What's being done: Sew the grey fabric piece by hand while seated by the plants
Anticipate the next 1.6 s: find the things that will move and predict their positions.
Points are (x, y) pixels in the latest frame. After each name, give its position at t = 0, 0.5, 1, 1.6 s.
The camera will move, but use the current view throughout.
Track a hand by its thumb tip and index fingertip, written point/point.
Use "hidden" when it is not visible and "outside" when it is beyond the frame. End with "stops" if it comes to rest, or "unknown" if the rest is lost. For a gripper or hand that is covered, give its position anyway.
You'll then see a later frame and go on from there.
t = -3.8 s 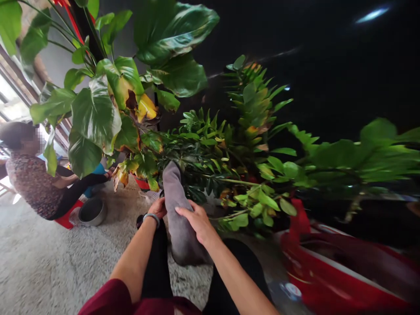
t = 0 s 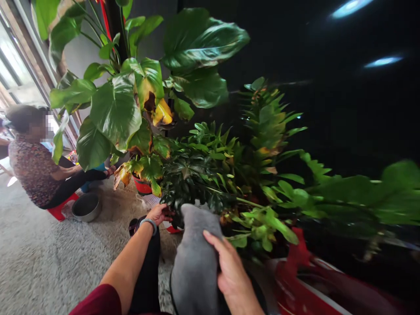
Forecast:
grey cloth: (196, 261) (187, 263) (187, 260) (189, 277)
left hand: (169, 205)/(169, 206) (170, 206)/(170, 207) (171, 206)/(170, 208) (143, 200)/(143, 197)
right hand: (204, 228)/(206, 225) (195, 228)/(194, 227) (190, 228)/(190, 226) (190, 248)/(190, 246)

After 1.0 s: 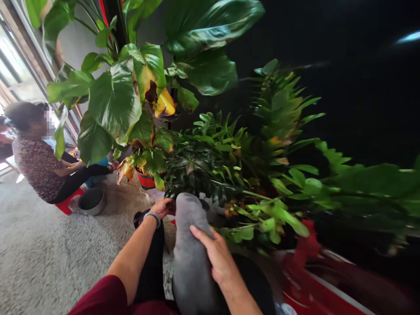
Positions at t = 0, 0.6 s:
grey cloth: (192, 252) (194, 268)
left hand: (175, 200)/(174, 201) (147, 194)/(146, 191)
right hand: (195, 221)/(194, 219) (195, 240)/(194, 238)

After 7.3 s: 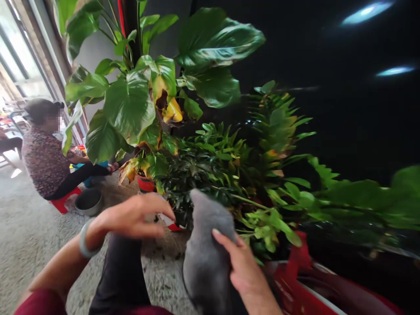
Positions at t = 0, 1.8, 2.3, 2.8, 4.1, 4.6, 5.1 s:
grey cloth: (209, 254) (159, 205) (140, 183) (146, 191) (182, 190) (187, 208) (198, 226)
left hand: (152, 210)/(154, 200) (154, 196)/(154, 183) (152, 187)/(153, 186) (153, 188)/(155, 184) (171, 196)/(171, 200) (173, 199)/(172, 200) (177, 204)/(179, 202)
right hand: (211, 229)/(213, 225) (163, 199)/(167, 200) (139, 176)/(144, 176) (145, 184)/(149, 185) (179, 184)/(184, 183) (185, 195)/(190, 192) (197, 210)/(203, 205)

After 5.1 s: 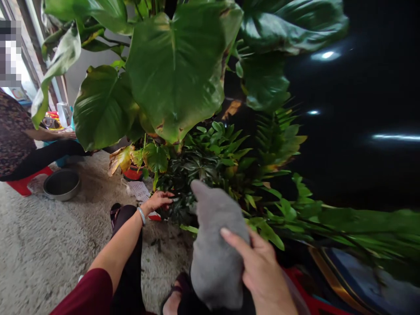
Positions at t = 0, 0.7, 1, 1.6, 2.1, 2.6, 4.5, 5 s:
grey cloth: (218, 247) (216, 221) (197, 257) (183, 256) (188, 259) (187, 261) (190, 264) (192, 262)
right hand: (220, 228)/(221, 219) (227, 212)/(230, 211) (205, 236)/(204, 229) (185, 234)/(183, 226) (187, 241)/(184, 232) (189, 247)/(187, 236) (187, 237)/(181, 232) (194, 231)/(187, 225)

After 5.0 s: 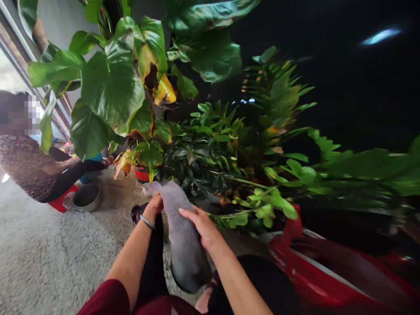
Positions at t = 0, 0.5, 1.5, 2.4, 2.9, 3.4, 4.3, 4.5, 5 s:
grey cloth: (184, 236) (184, 226) (184, 208) (176, 229) (173, 225) (185, 229) (191, 242) (201, 225) (205, 234)

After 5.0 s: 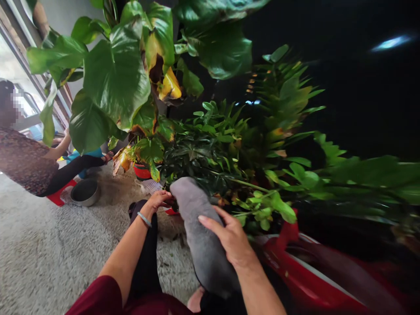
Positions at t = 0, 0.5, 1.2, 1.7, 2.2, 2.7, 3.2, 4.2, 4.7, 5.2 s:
grey cloth: (203, 234) (193, 247) (186, 220) (190, 237) (185, 239) (187, 222) (185, 223) (179, 175) (174, 218) (190, 175)
right hand: (199, 217)/(199, 210) (206, 217)/(205, 218) (185, 210)/(185, 204) (185, 215)/(183, 209) (183, 221)/(182, 216) (186, 214)/(193, 201) (183, 235)/(182, 210) (225, 195)/(224, 187) (211, 192)/(209, 193) (203, 193)/(203, 194)

